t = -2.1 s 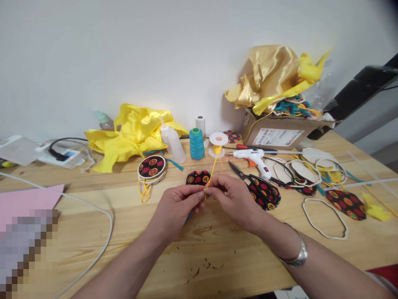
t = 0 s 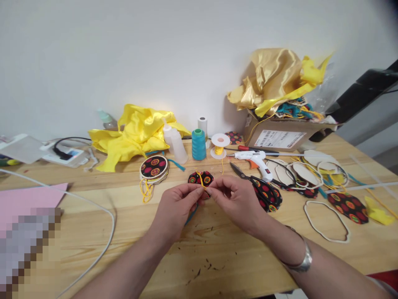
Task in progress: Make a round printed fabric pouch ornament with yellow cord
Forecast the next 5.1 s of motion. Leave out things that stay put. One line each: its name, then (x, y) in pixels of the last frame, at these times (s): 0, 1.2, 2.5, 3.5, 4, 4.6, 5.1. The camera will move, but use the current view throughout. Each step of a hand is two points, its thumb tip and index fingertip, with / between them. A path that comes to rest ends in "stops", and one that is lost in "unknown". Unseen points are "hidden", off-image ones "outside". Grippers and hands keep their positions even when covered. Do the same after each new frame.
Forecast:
short yellow cord: (202, 182) (206, 191) (203, 168) (204, 176) (206, 176) (205, 179) (208, 178)
left hand: (205, 190)/(207, 191) (211, 198)/(212, 211) (212, 190)/(209, 197) (206, 186)/(207, 190) stops
right hand: (210, 189)/(209, 194) (210, 194)/(212, 207) (201, 187)/(203, 193) (203, 184)/(201, 190) (206, 187)/(203, 195) (204, 187)/(203, 196) (209, 185)/(208, 192)

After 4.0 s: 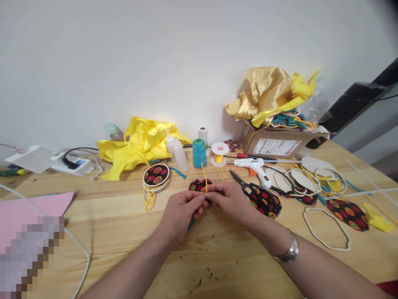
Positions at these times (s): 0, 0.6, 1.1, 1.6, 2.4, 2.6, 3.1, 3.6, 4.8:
left hand: (207, 197)/(209, 199) (207, 196)/(209, 199) (207, 196)/(209, 200) (206, 194)/(208, 197) (207, 200)/(211, 202) (205, 200)/(212, 201) (206, 203)/(213, 202) (210, 198)/(210, 188) (208, 197)/(209, 201)
right hand: (207, 195)/(204, 203) (205, 195)/(204, 204) (210, 193)/(209, 200) (211, 190)/(212, 199) (210, 192)/(211, 200) stops

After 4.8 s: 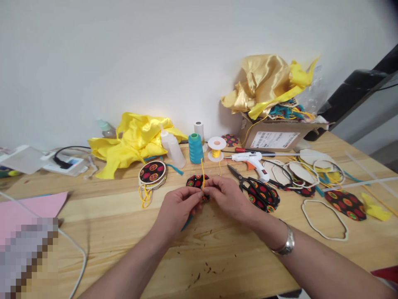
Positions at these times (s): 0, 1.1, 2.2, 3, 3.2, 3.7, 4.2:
left hand: (204, 193)/(206, 196) (201, 189)/(201, 190) stops
right hand: (206, 188)/(206, 196) (206, 189)/(203, 194) (206, 196)/(200, 194) (207, 196)/(204, 195) (208, 196)/(204, 195) (201, 200)/(203, 196) (207, 195)/(201, 193)

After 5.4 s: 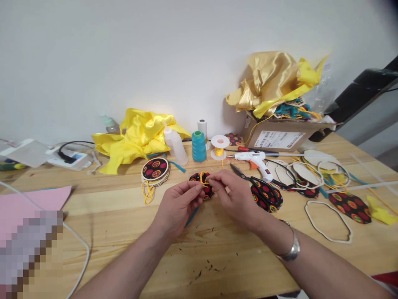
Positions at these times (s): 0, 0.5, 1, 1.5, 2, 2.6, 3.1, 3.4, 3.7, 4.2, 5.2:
left hand: (204, 186)/(204, 187) (206, 189)/(208, 192) (207, 190)/(208, 192) (207, 189)/(209, 191) (207, 190)/(210, 192) (207, 190)/(210, 189) (206, 190)/(209, 190) stops
right hand: (212, 182)/(206, 183) (206, 184)/(207, 190) (205, 186)/(207, 190) (205, 186)/(206, 190) (204, 186)/(206, 190) (204, 185)/(207, 188) (206, 184)/(208, 189) (205, 186)/(206, 187) (207, 188)/(206, 185) (206, 187)/(203, 191) (212, 185)/(209, 191)

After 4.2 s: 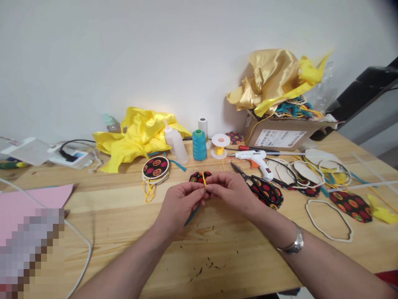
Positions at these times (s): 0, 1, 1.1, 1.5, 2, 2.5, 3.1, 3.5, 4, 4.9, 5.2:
right hand: (206, 185)/(204, 190) (213, 184)/(210, 189) (213, 183)/(210, 188) (213, 183)/(209, 188) (209, 187)/(212, 195) (210, 185)/(213, 192) (209, 186)/(209, 193) (209, 186)/(208, 192) (207, 186)/(204, 189) (208, 188)/(205, 192) (210, 191)/(206, 192)

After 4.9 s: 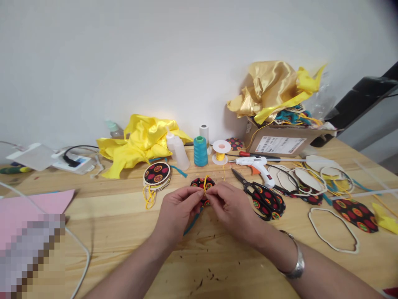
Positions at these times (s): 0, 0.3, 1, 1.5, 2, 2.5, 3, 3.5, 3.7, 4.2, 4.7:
short yellow cord: (205, 184) (204, 184) (201, 181) (201, 181) (209, 190) (206, 195) (207, 192) (208, 189) (207, 188) (204, 190) (207, 194)
left hand: (204, 192)/(206, 192) (204, 192)/(205, 192) (204, 191)/(205, 189) (203, 190)/(204, 193) (210, 199)/(210, 208) (204, 205)/(208, 207) (206, 203)/(209, 202) (197, 191)/(200, 182) (207, 194)/(210, 193) (208, 193)/(207, 192) (206, 192)/(207, 192)
right hand: (210, 195)/(206, 199) (212, 198)/(208, 199) (210, 206)/(203, 192) (207, 209)/(202, 197) (220, 191)/(204, 180) (211, 199)/(202, 203) (213, 200)/(208, 205) (213, 193)/(209, 198) (212, 189)/(208, 193) (208, 194)/(204, 198) (208, 191)/(205, 191)

